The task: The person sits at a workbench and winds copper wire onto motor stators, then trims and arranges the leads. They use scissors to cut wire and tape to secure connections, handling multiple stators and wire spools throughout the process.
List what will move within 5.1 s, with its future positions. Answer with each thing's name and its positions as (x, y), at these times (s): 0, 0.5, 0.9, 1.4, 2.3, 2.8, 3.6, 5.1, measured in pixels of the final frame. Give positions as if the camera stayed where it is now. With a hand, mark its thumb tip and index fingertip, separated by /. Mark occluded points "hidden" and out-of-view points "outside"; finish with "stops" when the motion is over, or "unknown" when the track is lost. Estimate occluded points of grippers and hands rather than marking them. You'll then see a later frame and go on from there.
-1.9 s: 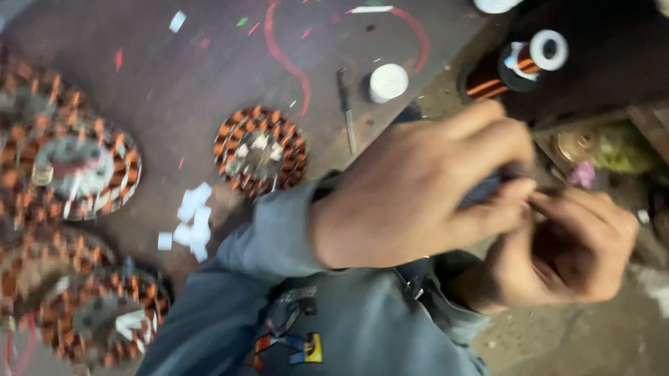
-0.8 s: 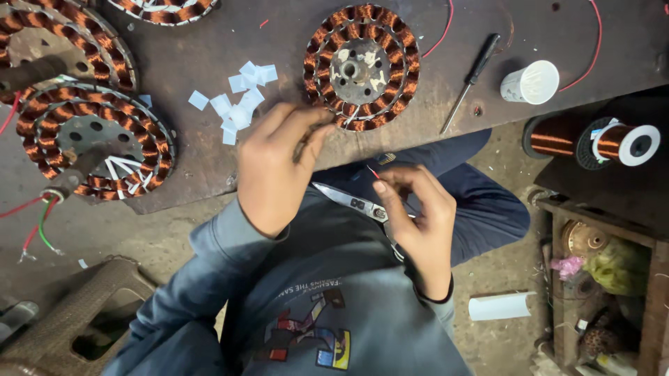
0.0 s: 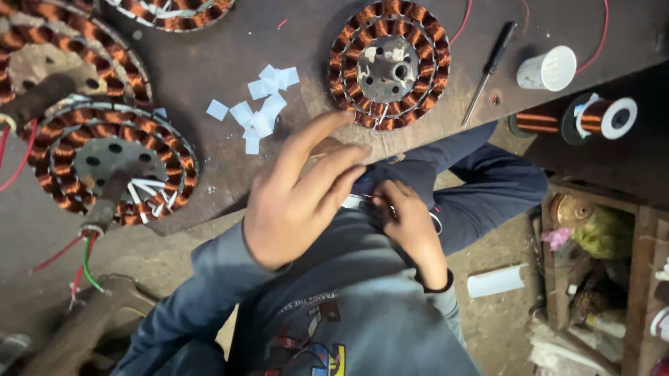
red lead wire with white sleeve: (393, 211) hidden hidden hidden (387, 168) (374, 166) (389, 170) (375, 154)
large metal scissors: (364, 200) (387, 222) (395, 246) (393, 250) (383, 292) stops
left hand: (352, 171)/(351, 152) (355, 124)/(352, 107) (361, 128)/(360, 111) (376, 136)/(372, 122) (361, 162)/(353, 150) (365, 173)/(359, 157) (355, 184)/(371, 167) (359, 157)/(364, 149)
right hand: (372, 199)/(377, 193) (405, 230)/(413, 222) (407, 273)/(414, 270) (413, 284)/(422, 279) (390, 181)/(396, 178) (377, 170)/(383, 171) (379, 162)/(390, 162) (380, 168)/(384, 157)

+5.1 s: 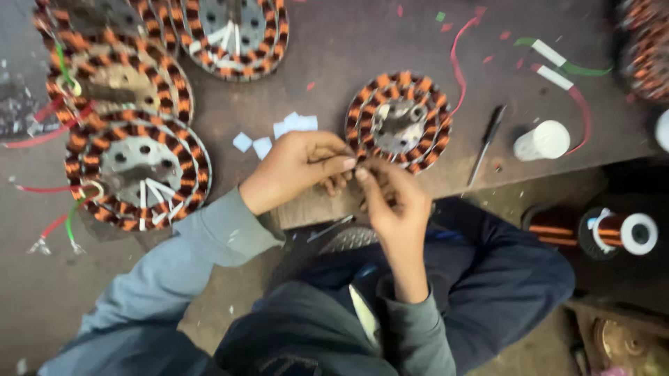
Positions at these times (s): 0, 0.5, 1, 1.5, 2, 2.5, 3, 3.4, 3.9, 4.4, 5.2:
red lead wire with white sleeve: (359, 164) (360, 172) (353, 169) (356, 172) (358, 174) (358, 175) (359, 174) (362, 178) stops
left hand: (345, 164)/(351, 164) (343, 197)/(349, 180) (348, 165)/(350, 149) (349, 168)/(345, 154) (349, 190)/(341, 175) (351, 179)/(348, 165) (352, 170)/(352, 155) (354, 195)/(353, 181) (353, 185)/(351, 174) (349, 175)/(347, 163) (355, 195)/(354, 181)
right hand: (362, 174)/(366, 167) (364, 178)/(369, 173) (359, 179)/(366, 170) (360, 177)/(366, 172) (364, 178)/(368, 171) (363, 180)/(367, 173) (364, 180)/(368, 173) (367, 180)/(371, 175) stops

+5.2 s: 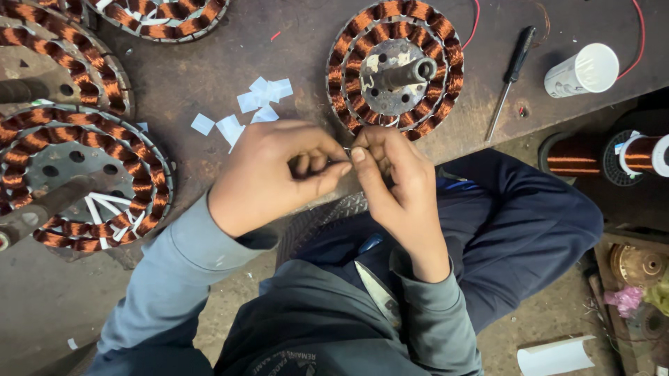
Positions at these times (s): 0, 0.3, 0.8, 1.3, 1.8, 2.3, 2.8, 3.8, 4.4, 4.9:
left hand: (343, 171)/(340, 154) (333, 146)/(333, 127) (336, 146)/(333, 127) (340, 163)/(341, 143) (342, 174)/(343, 155) (338, 176)/(340, 155) (340, 168)/(341, 152) (337, 158)/(334, 141) (335, 159)/(328, 140) (335, 152)/(330, 134)

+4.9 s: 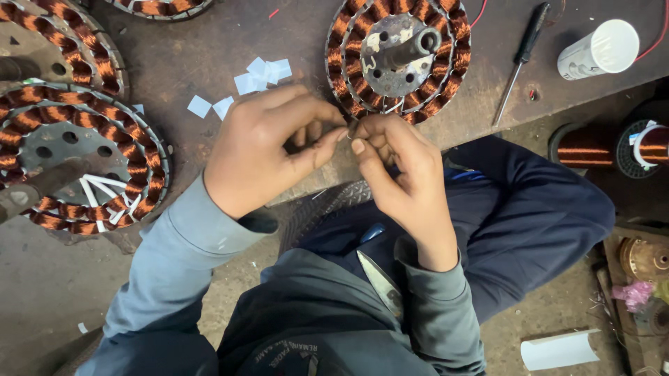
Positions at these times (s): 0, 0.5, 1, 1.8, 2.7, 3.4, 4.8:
red lead wire with white sleeve: (351, 138) (350, 137) (348, 136) (381, 152) (386, 156) (381, 155) (360, 141)
large metal scissors: (384, 286) (384, 286) (384, 286) (401, 302) (426, 302) (428, 284) (487, 257)
left hand: (338, 138)/(333, 119) (332, 145)/(327, 125) (328, 133)/(324, 120) (347, 135)/(345, 117) (344, 138)/(344, 118) (329, 132)/(326, 122) (296, 159)/(302, 144)
right hand: (358, 147)/(361, 136) (351, 149)/(354, 135) (361, 154)/(366, 135) (421, 347)/(435, 319) (431, 345)/(454, 337) (450, 364)/(450, 323) (499, 314)/(533, 277)

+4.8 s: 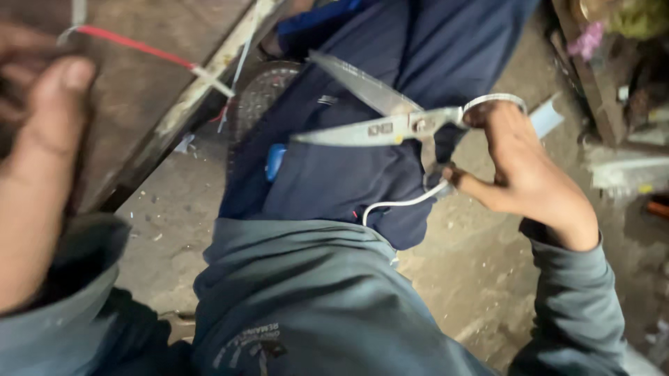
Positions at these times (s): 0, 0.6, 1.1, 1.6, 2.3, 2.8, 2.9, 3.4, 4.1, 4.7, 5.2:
red lead wire with white sleeve: (178, 62) (192, 72) (95, 93) outside outside outside outside outside (19, 78) outside outside
large metal scissors: (418, 124) (509, 74) (430, 156) (290, 181) (284, 173) (390, 149) (382, 147) (283, 212) stops
left hand: (97, 134)/(92, 108) (86, 110)/(81, 89) (47, 66)/(20, 64) (35, 85)/outside (53, 85)/(5, 70) (41, 67)/outside (42, 60)/outside (24, 43)/outside (22, 65)/outside (63, 76)/(38, 31) (70, 77)/(44, 44)
right hand: (453, 176)/(471, 120) (449, 142)/(529, 79) (386, 229)/(401, 209) (309, 244)/(324, 210) (292, 230)/(328, 212) (441, 177)/(434, 151) (449, 178)/(427, 141) (192, 130)/(206, 79) (227, 47)/(203, 11) (177, 44)/(136, 17) (157, 52)/(113, 26)

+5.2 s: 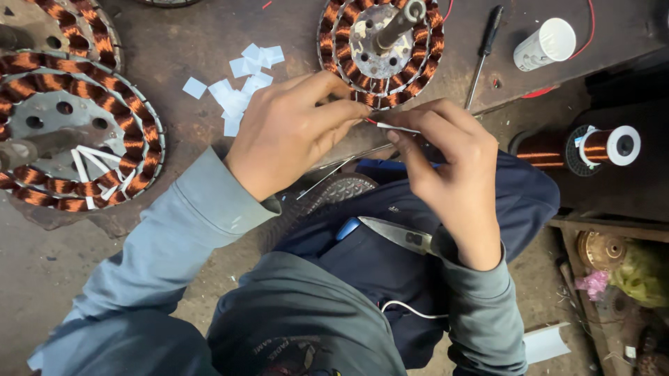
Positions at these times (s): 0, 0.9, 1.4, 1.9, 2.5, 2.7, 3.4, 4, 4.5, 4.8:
red lead wire with white sleeve: (389, 126) (402, 135) (389, 125) (393, 120) (402, 164) stops
red lead wire with white sleeve: (592, 16) (592, 16) (592, 16) (592, 16) (592, 16) outside (667, 67) (428, 223) outside outside
left hand: (353, 126)/(361, 112) (349, 131)/(364, 100) (351, 128)/(364, 100) (349, 129)/(365, 92) (355, 123)/(370, 92) (349, 120)/(365, 89) (337, 114)/(352, 65) (418, 230)/(428, 188) (541, 323)/(528, 353) (508, 348)/(492, 358)
right hand: (396, 133)/(393, 117) (393, 133)/(406, 128) (390, 130)/(400, 130) (389, 129)/(397, 127) (617, 32)/(622, 41) (578, 7)/outside outside (433, 211)/(429, 208) (537, 369)/(559, 372) outside

